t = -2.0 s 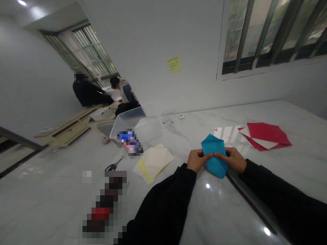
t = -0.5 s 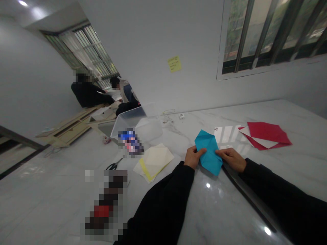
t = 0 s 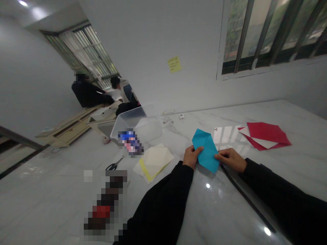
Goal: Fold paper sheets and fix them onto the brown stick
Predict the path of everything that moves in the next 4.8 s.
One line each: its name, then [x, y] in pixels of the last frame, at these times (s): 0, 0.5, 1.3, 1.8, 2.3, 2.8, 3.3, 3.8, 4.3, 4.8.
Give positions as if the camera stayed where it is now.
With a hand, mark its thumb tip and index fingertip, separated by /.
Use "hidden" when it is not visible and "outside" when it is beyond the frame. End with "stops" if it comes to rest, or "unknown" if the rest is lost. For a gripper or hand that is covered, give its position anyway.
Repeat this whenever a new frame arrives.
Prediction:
blue folded paper sheet: [206, 150] [214, 159] [219, 149] [220, 146] [219, 147] [219, 145] [220, 143] [219, 145] [220, 145] [217, 148]
left hand: [204, 148]/[204, 147] [215, 156]/[213, 154] [206, 150]/[206, 138] [221, 162]/[218, 157] [220, 167]/[223, 161] [215, 162]/[220, 158] [217, 159]/[218, 157] [217, 164]/[215, 156] [218, 166]/[217, 162] [220, 158]/[216, 157]
right hand: [214, 156]/[222, 164] [216, 154]/[213, 156] [219, 145]/[218, 147] [219, 147]/[218, 148] [219, 144]/[218, 146] [219, 142]/[219, 145] [219, 143]/[218, 144] [220, 144]/[219, 146] [220, 144]/[219, 145] [216, 149]/[218, 154]

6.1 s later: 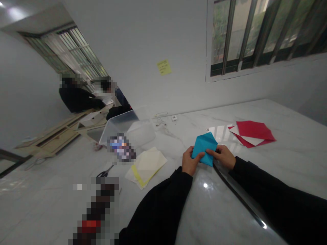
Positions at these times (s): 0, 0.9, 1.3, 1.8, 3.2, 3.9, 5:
blue folded paper sheet: [205, 148] [204, 146] [200, 144] [201, 145] [196, 149] [193, 146] [195, 147]
left hand: [205, 153]/[200, 149] [202, 152]/[200, 152] [199, 149]/[197, 149] [199, 149]/[196, 150] [198, 150]/[196, 148] [195, 148]/[193, 147] [198, 150]/[198, 149]
right hand: [206, 150]/[207, 155] [206, 151]/[205, 155] [205, 156]/[201, 155] [205, 156]/[207, 163] [205, 157]/[210, 164] [206, 158]/[203, 153] [205, 157]/[205, 155]

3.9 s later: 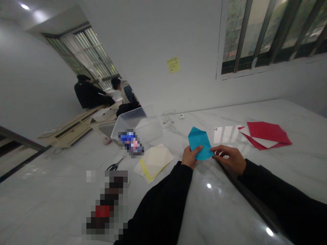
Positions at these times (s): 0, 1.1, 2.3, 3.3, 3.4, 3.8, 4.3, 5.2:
blue folded paper sheet: [200, 144] [203, 145] [206, 147] [208, 146] [209, 146] [211, 145] [215, 144] [213, 145]
left hand: [203, 146]/[201, 145] [206, 148]/[205, 147] [212, 152]/[212, 148] [211, 151]/[211, 152] [211, 151]/[210, 153] [215, 154]/[212, 153] [213, 152]/[210, 153] [212, 151]/[210, 151]
right hand: [214, 156]/[211, 151] [213, 156]/[213, 154] [214, 152]/[214, 152] [213, 151]/[213, 143] [213, 152]/[211, 151] stops

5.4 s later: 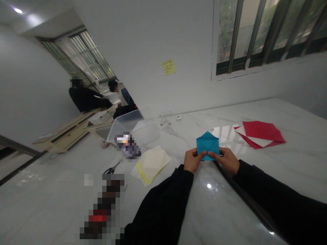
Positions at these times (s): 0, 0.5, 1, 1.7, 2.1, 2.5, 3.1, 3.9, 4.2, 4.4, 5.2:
blue folded paper sheet: [208, 146] [202, 145] [197, 141] [202, 144] [209, 148] [213, 151] [216, 147] [216, 147] [215, 147] [214, 148] [207, 152]
left hand: [206, 151]/[206, 152] [202, 148]/[201, 149] [197, 145]/[196, 146] [200, 147]/[200, 148] [207, 151]/[205, 152] [211, 156]/[211, 156] [210, 152]/[208, 156] [206, 150]/[204, 155] [211, 153]/[210, 153] [209, 151]/[209, 151] [207, 152]/[206, 150]
right hand: [209, 153]/[208, 155] [209, 153]/[210, 162] [210, 152]/[208, 160] [210, 153]/[210, 162] [210, 153]/[210, 156] [211, 154]/[210, 155] [214, 148]/[215, 152] [214, 148]/[215, 149] [214, 148]/[215, 149] [212, 151]/[213, 151] [213, 151]/[208, 150]

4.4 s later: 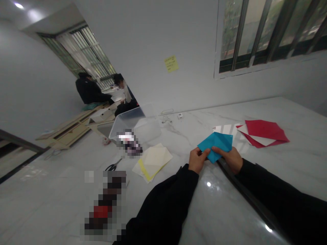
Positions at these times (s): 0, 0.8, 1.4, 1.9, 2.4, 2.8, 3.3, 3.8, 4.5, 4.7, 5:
blue folded paper sheet: [216, 146] [209, 150] [210, 151] [211, 151] stops
left hand: [211, 149]/[210, 148] [209, 150]/[208, 148] [210, 151]/[208, 148] [210, 151]/[209, 149] [210, 151]/[209, 149] [210, 151]/[209, 150] [210, 151]/[210, 149] [209, 151]/[209, 151] [209, 150]/[207, 153] [205, 146]/[205, 150] [203, 145]/[202, 148]
right hand: [213, 148]/[214, 149] [214, 149]/[210, 147] [213, 150]/[211, 150] [213, 151]/[209, 148] [213, 151]/[209, 148] [212, 151]/[210, 153] [212, 151]/[210, 151] [213, 150]/[210, 151] [212, 151]/[212, 155] stops

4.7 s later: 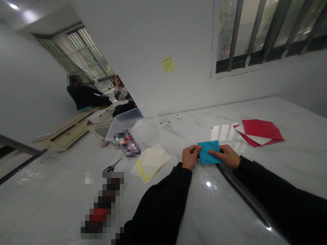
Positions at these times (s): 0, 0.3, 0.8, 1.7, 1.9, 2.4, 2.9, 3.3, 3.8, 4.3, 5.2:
blue folded paper sheet: [209, 152] [209, 153] [209, 154] [209, 152] [209, 152] [209, 152] [208, 151] [210, 155] [204, 148] [202, 147] [200, 147]
left hand: [202, 146]/[202, 150] [200, 145]/[200, 148] [199, 144]/[198, 148] [207, 151]/[206, 152] [207, 151]/[206, 152] [207, 151]/[207, 152] [208, 152]/[208, 151] [210, 154]/[209, 153] [204, 149]/[203, 150] [202, 148]/[201, 149] [200, 146]/[200, 147]
right hand: [209, 151]/[209, 154] [209, 152]/[209, 156] [209, 153]/[208, 156] [210, 151]/[210, 155] [210, 151]/[209, 155] [209, 151]/[209, 153] [209, 150]/[208, 153] [214, 143]/[215, 152] [209, 151]/[212, 162] [209, 153]/[209, 158] [209, 152]/[208, 161]

